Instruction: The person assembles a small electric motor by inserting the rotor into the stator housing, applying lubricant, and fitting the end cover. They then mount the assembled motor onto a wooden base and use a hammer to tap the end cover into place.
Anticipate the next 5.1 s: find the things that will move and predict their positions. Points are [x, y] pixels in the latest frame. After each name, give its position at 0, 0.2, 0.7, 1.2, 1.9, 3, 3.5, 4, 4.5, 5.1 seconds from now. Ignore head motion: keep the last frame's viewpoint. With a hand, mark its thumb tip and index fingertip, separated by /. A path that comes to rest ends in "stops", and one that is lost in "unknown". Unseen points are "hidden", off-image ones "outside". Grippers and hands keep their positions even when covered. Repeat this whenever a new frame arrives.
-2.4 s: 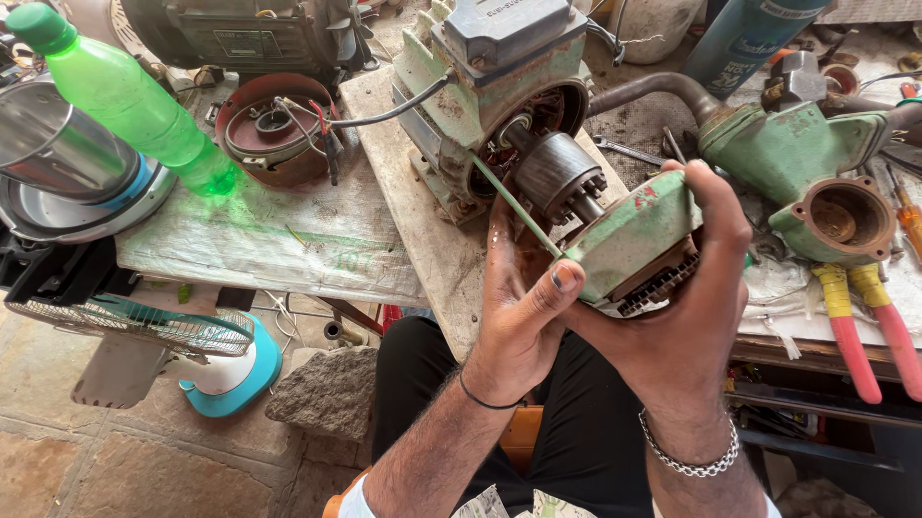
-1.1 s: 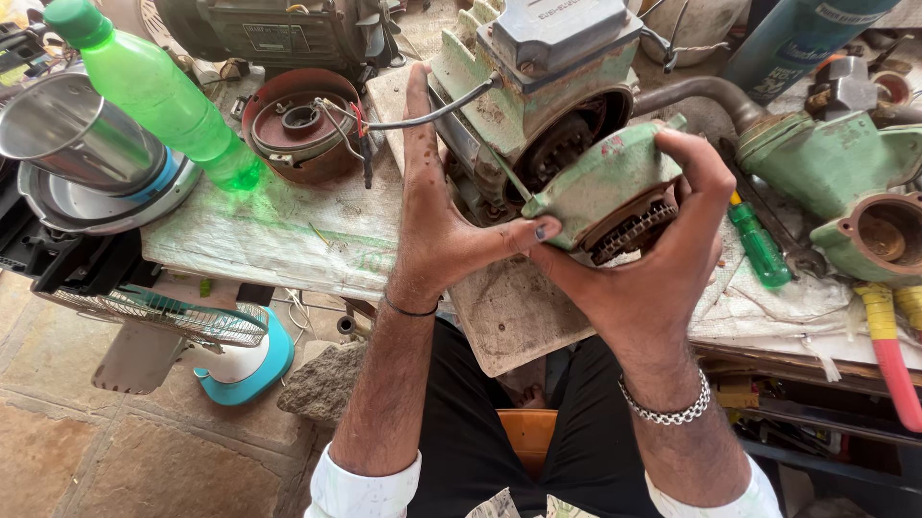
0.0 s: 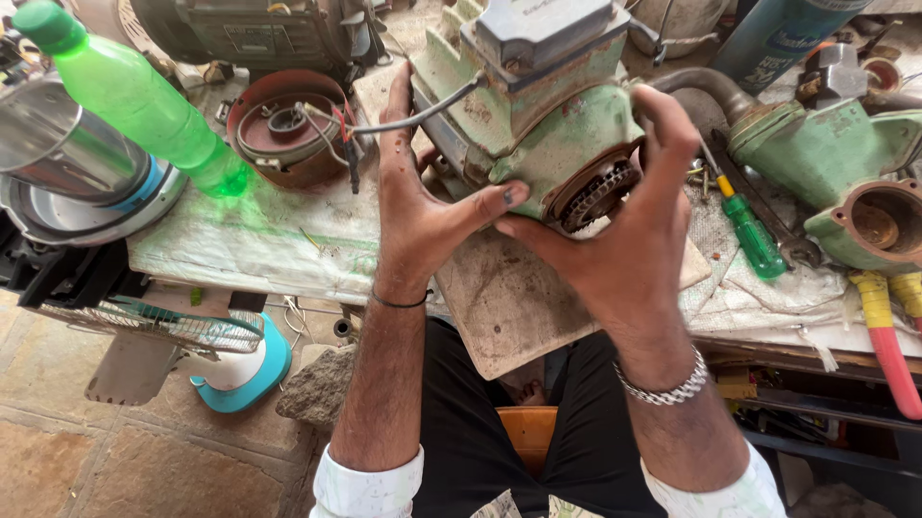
green motor housing with grey terminal box: [521, 83] [513, 84] [501, 82] [491, 76] [486, 81] [486, 79] [493, 73] [482, 86] [470, 93] [453, 99]
green end cover with rotor and impeller: [579, 161] [572, 160] [552, 161] [544, 162] [540, 165] [541, 164] [542, 164] [533, 169] [520, 175] [500, 176]
left hand: [511, 198]/[405, 69] [490, 189]/[405, 77] [495, 180]/[391, 74] [483, 179]/[385, 77] [496, 234]/[380, 72] [507, 228]/[380, 72] [507, 231]/[382, 76] [501, 233]/[388, 71] [493, 238]/[385, 80] [477, 233]/[392, 89]
right hand: [500, 220]/[637, 104] [516, 229]/[640, 111] [508, 235]/[616, 120] [503, 234]/[610, 117] [548, 234]/[610, 142] [622, 211]/[661, 176] [658, 266]/[705, 242] [728, 258]/[759, 233] [787, 263]/[813, 267] [830, 282]/[869, 263]

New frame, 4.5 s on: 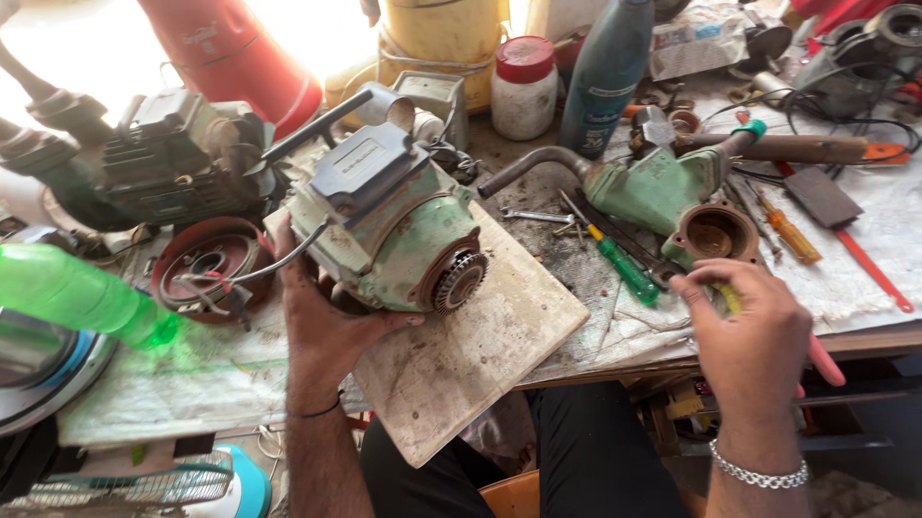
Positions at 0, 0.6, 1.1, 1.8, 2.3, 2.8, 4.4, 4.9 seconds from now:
green motor housing with grey terminal box: [363, 204] [350, 212] [376, 202] [404, 196] [426, 183] [397, 190] [393, 202] [437, 191]
green end cover with rotor and impeller: [432, 256] [417, 260] [439, 244] [462, 241] [481, 227] [462, 233] [481, 216] [521, 197]
square wooden base board: [454, 319] [454, 319] [454, 319] [454, 319] [454, 319] [460, 312] [469, 290] [469, 290]
hammer with wooden handle: [713, 142] [713, 142] [718, 140] [760, 101] [742, 102] [742, 102] [762, 111] [751, 101]
left hand: [422, 317]/[295, 206] [407, 316]/[305, 210] [427, 300]/[329, 203] [451, 293]/[333, 193] [464, 283]/[336, 191] [448, 282]/[342, 186] [480, 286]/[326, 258] [521, 259]/[397, 229]
right hand: [683, 274]/[703, 273] [726, 281]/[750, 258] [737, 154]/[747, 134] [756, 96]/[822, 91] [679, 164]/[684, 152] [513, 357]/[519, 334] [774, 154]/[797, 114] [684, 109]/[694, 74]

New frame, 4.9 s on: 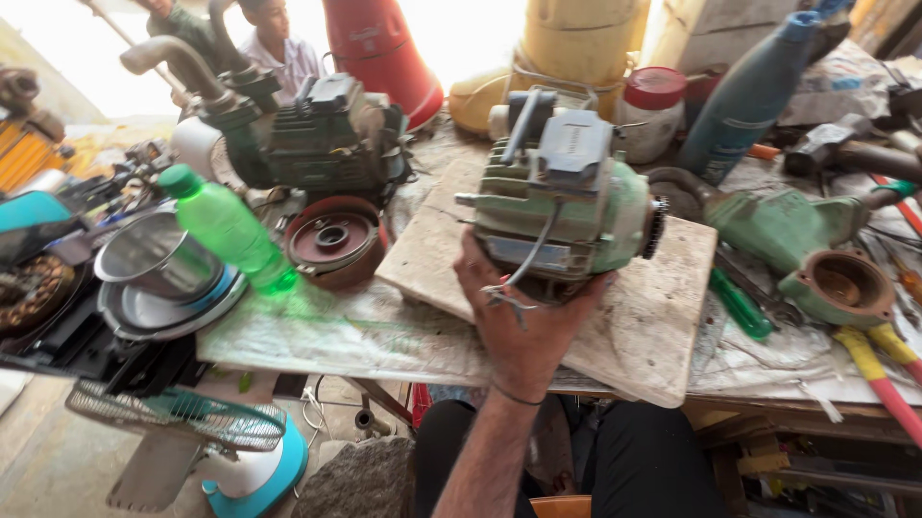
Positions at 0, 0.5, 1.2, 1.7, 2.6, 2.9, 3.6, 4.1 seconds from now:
green end cover with rotor and impeller: [631, 216] [639, 213] [625, 213] [622, 213] [617, 214] stops
hammer with wooden handle: [882, 160] [826, 186] [730, 231] [725, 207] [713, 224] [701, 243] [698, 246] [692, 250]
left hand: [614, 278]/[506, 227] [630, 269]/[490, 226] [619, 250]/[468, 225] [613, 255]/[464, 229] [609, 256]/[459, 231] [607, 257]/[461, 233] [606, 264]/[458, 232] [601, 267]/[458, 234]

